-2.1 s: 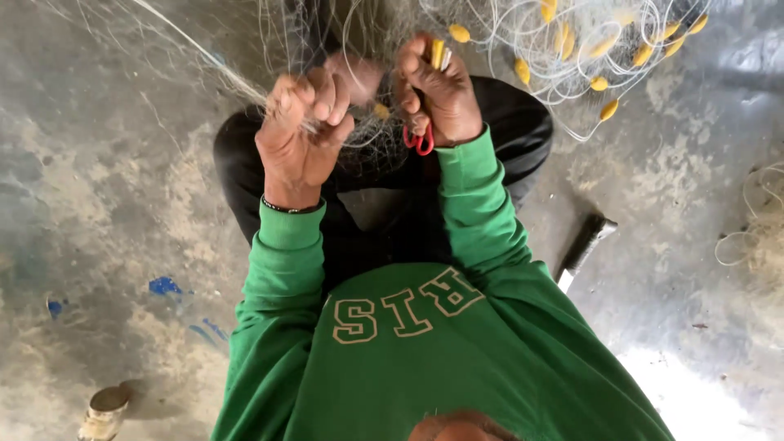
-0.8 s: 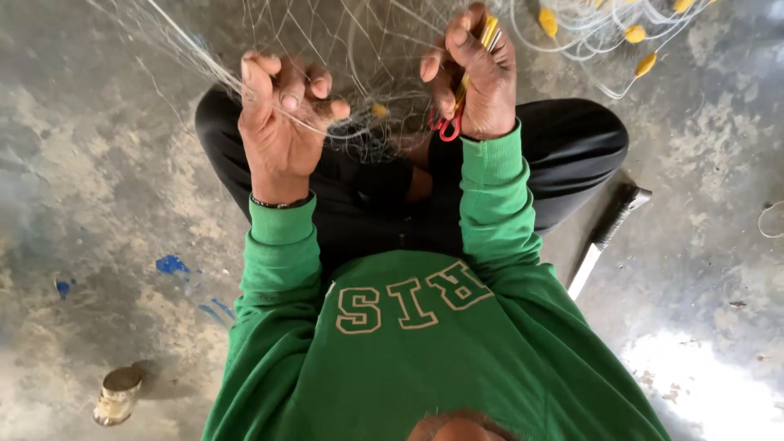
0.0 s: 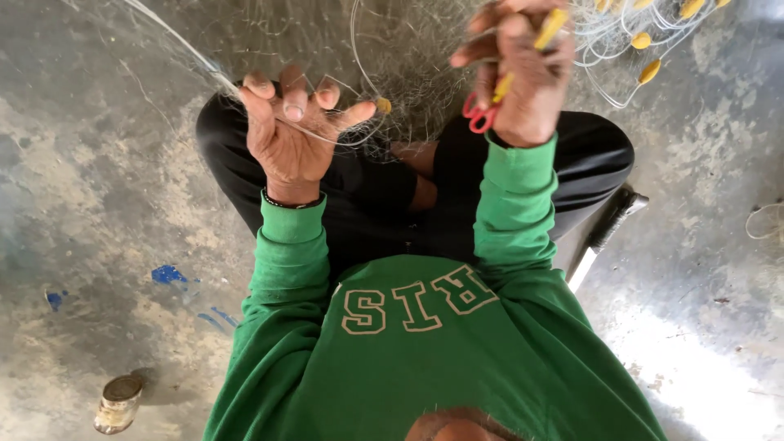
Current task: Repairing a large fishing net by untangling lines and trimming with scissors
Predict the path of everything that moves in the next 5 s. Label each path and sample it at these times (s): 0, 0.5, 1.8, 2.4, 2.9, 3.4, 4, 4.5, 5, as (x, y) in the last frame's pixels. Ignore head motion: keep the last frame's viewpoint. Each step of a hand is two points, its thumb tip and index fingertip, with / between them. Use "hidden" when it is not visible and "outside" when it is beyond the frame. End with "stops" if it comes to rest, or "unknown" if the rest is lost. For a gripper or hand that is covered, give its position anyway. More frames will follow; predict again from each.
red-handled scissors: (488, 103) hidden hidden (400, 134) stops
yellow netting needle: (529, 55) hidden (416, 119) (413, 101) stops
fishing net with yellow floats: (374, 61) (363, 56) (389, 30) (383, 30) (392, 20) (384, 35) (387, 33) (394, 33) (394, 47)
left hand: (251, 97)/(267, 94) (243, 90)/(256, 85) (251, 48)/(264, 36) (268, 54)/(282, 38) (284, 47)/(304, 39) (239, 44)/(251, 29) (246, 26)/(265, 9) (263, 13)/(286, 7) (258, 8)/outside
right hand: (517, 16)/(512, 22) (492, 44)/(487, 47) (416, 101)/(417, 90) (433, 98)/(453, 94) (414, 31)/outside (489, 53)/(494, 62) (530, 29)/(525, 3) (471, 53)/(469, 52) (491, 61)/(479, 72)

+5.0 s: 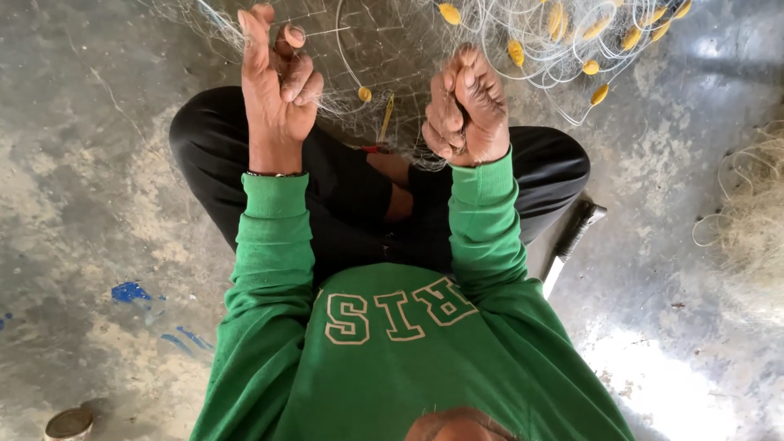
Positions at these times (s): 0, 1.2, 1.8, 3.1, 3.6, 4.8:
fishing net with yellow floats: (374, 61) (386, 65) (389, 67) (382, 63) (381, 61) (366, 65)
left hand: (244, 22)/(273, 16) (247, 53)/(274, 42) (307, 66)/(325, 57) (274, 72)/(286, 66) (275, 75)/(285, 67) (262, 95)/(277, 102)
right hand: (463, 74)/(452, 85) (448, 68)/(451, 60) (452, 66)/(447, 67) (450, 65)/(450, 73) (449, 64)/(449, 73) (438, 49)/(441, 49)

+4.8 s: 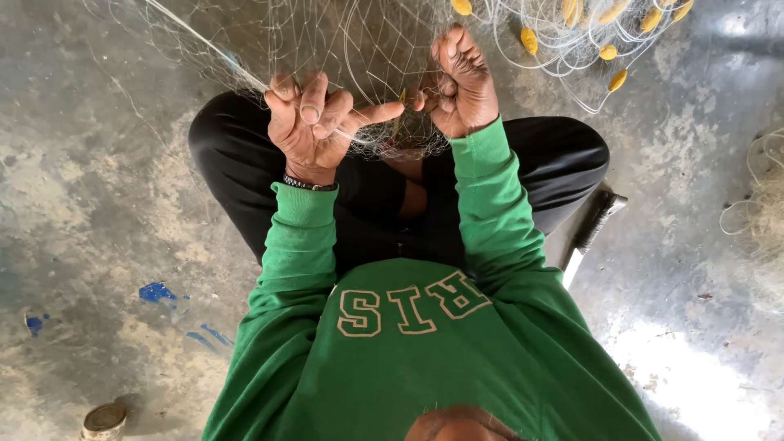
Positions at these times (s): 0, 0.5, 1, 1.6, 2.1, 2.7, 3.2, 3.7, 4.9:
red-handled scissors: (388, 148) (388, 148) (388, 148) hidden hidden hidden hidden (428, 129) (415, 79)
fishing net with yellow floats: (371, 64) (374, 64) (387, 68) (380, 56) (362, 53) (365, 54) (362, 60) (360, 62) (355, 68)
left hand: (269, 99)/(284, 105) (273, 98)/(291, 106) (259, 90)/(276, 92) (253, 86)/(268, 82) (250, 72)/(260, 67) (246, 71)/(253, 68) (249, 74)/(262, 67) (269, 75)/(287, 73) (270, 80)/(287, 74)
right hand: (443, 44)/(446, 43) (458, 46)/(457, 46) (655, 56)/(637, 50) (424, 99)/(419, 85) (387, 130)/(376, 116) (370, 115)/(371, 106) (405, 157)/(405, 141) (423, 125)/(428, 127) (404, 61)/(402, 70)

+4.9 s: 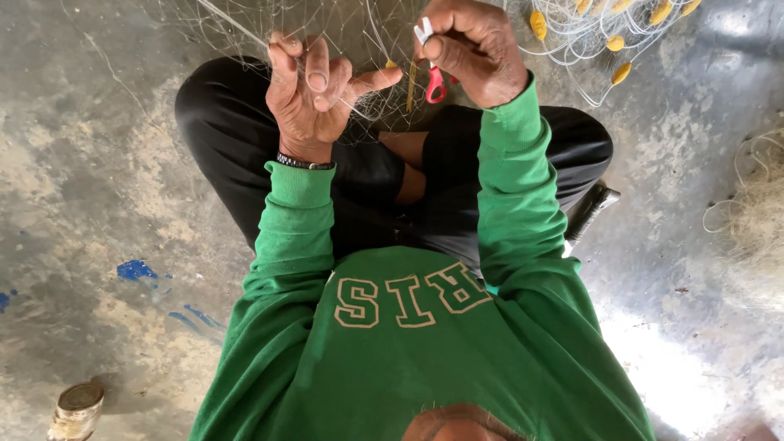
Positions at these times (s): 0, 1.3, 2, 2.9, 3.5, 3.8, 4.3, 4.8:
red-handled scissors: (434, 64) (441, 64) (554, 119) (373, 121) (369, 101) (371, 101) (383, 119) (372, 106)
fishing net with yellow floats: (370, 47) (371, 46) (368, 49) (369, 27) stops
right hand: (424, 43)/(418, 53) (432, 43)/(435, 50) (573, 119)/(571, 116) (364, 88)/(369, 104) (350, 59)/(347, 76) (351, 60)/(348, 78) (364, 86)/(362, 95) (355, 68)/(353, 80)

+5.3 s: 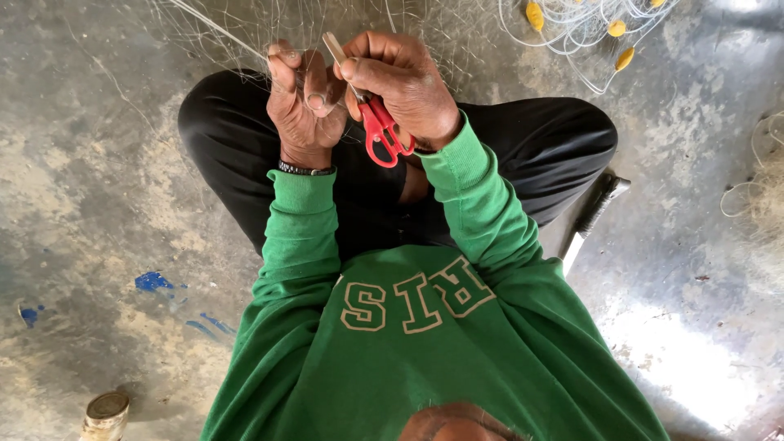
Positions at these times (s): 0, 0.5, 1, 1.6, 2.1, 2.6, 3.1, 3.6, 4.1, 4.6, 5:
red-handled scissors: (366, 104) (388, 144) (428, 148) (440, 131) (443, 86) (446, 87) (435, 88) (498, 105) (447, 132) (426, 133) (422, 133)
fishing net with yellow floats: (355, 25) (358, 39) (377, 51) (375, 54) (372, 47) (382, 45) (368, 51) (382, 57) (373, 56) (365, 53) (366, 54)
left hand: (275, 61)/(295, 60) (265, 60)/(284, 55) (260, 65)/(280, 63) (267, 67)/(288, 64) (268, 62)/(290, 58) (264, 71)/(286, 65) (274, 85)/(294, 94) (272, 77)/(292, 85) (271, 71)/(295, 74) stops
right hand: (340, 65)/(342, 79) (367, 114)/(370, 124) (416, 125)/(422, 133) (443, 103)/(439, 102) (433, 63)/(433, 66) (436, 61)/(445, 64) (429, 64)/(434, 72) (510, 76)/(504, 82) (449, 113)/(443, 108) (427, 119)/(428, 117) (421, 118)/(429, 117)

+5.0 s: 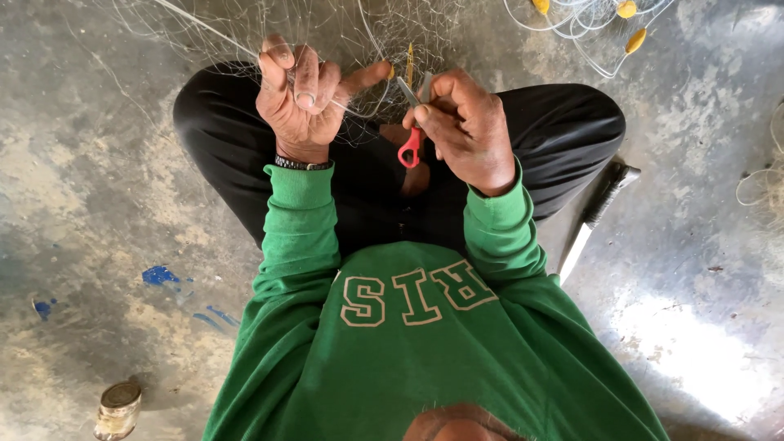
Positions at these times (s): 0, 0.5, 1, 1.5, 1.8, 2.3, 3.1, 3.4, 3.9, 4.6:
red-handled scissors: (418, 124) (374, 61) (359, 46) (360, 48) (363, 49) (364, 48) (412, 74) (418, 67) (389, 50) (369, 45)
fishing net with yellow floats: (358, 43) (350, 30) (332, 24) (335, 22) (335, 21) (333, 22) (359, 38) (358, 38) (357, 32) (344, 24)
left hand: (264, 62)/(286, 65) (266, 61)/(289, 61) (276, 59)/(296, 72) (277, 61)/(297, 69) (279, 62)/(300, 69) (280, 62)/(298, 71) (261, 58)/(283, 58) (256, 52)/(275, 52) (263, 52)/(284, 55) (269, 52)/(290, 57)
right hand: (416, 108)/(425, 107) (388, 66)/(390, 74) (381, 50)/(387, 66) (386, 53)/(386, 70) (391, 57)/(386, 63) (394, 59)/(388, 67) (404, 55)/(412, 53) (408, 46)/(419, 44) (396, 39)/(409, 53) (388, 34)/(399, 43)

